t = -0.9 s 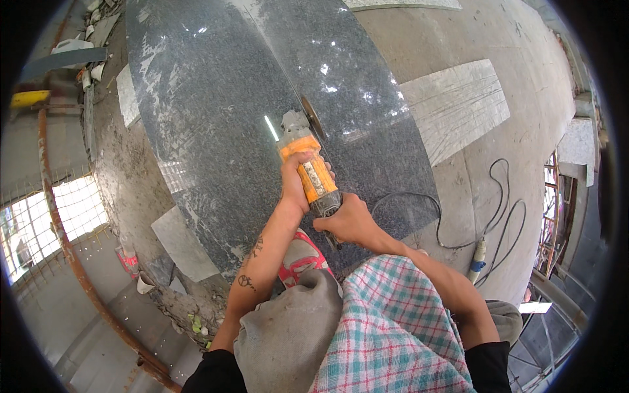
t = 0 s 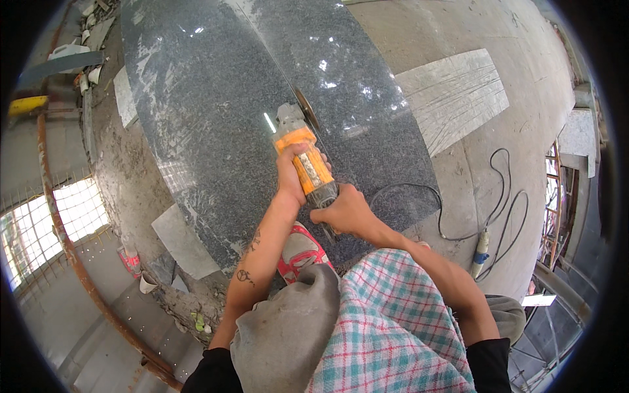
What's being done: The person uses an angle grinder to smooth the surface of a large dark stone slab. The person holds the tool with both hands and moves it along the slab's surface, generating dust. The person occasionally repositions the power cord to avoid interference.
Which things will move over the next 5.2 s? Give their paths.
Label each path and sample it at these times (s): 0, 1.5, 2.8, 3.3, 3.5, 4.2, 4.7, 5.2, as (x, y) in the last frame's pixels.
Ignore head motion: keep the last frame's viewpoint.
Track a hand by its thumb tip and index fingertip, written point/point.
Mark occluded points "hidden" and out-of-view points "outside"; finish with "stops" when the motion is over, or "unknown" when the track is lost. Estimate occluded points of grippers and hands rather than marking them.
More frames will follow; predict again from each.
orange angle grinder: (306, 159) (307, 159) (303, 150) (271, 129) (231, 163) (192, 312) (168, 317) (141, 205)
black power cord with plug: (440, 216) (440, 216) (440, 216) (440, 216) (409, 219) (453, 183) (445, 198) (422, 221)
left hand: (303, 144)/(316, 145) (304, 145)/(318, 147) (298, 135)/(313, 135) (251, 109)/(280, 105) (192, 144)/(223, 128) (157, 337)/(155, 292) (122, 341)/(116, 294) (90, 215)/(114, 158)
right hand: (316, 214)/(330, 205) (316, 214)/(330, 205) (311, 205)/(327, 199) (305, 210)/(323, 182) (378, 227)/(377, 212) (507, 172)/(510, 172) (524, 212)/(517, 215) (520, 235)/(532, 219)

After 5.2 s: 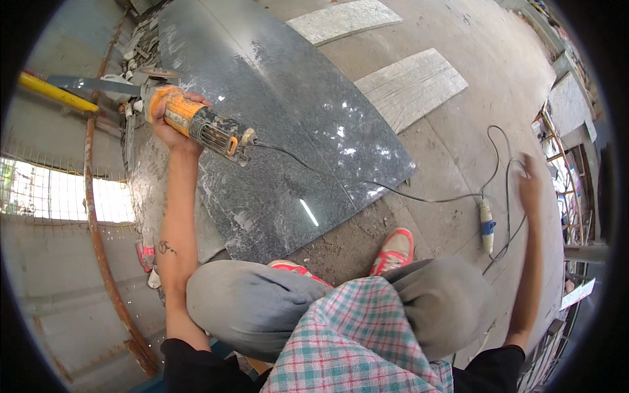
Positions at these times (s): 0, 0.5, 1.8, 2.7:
orange angle grinder: (189, 116) (200, 128) (298, 145) (302, 146)
black power cord with plug: (423, 199) (431, 210) (440, 153) (440, 153)
left hand: (164, 108)/(184, 91) (166, 106)/(189, 98) (290, 134)/(303, 135) (300, 135)/(309, 136)
right hand: (527, 180)/(531, 157) (443, 217)/(445, 211) (311, 181)/(325, 167) (309, 180)/(320, 172)

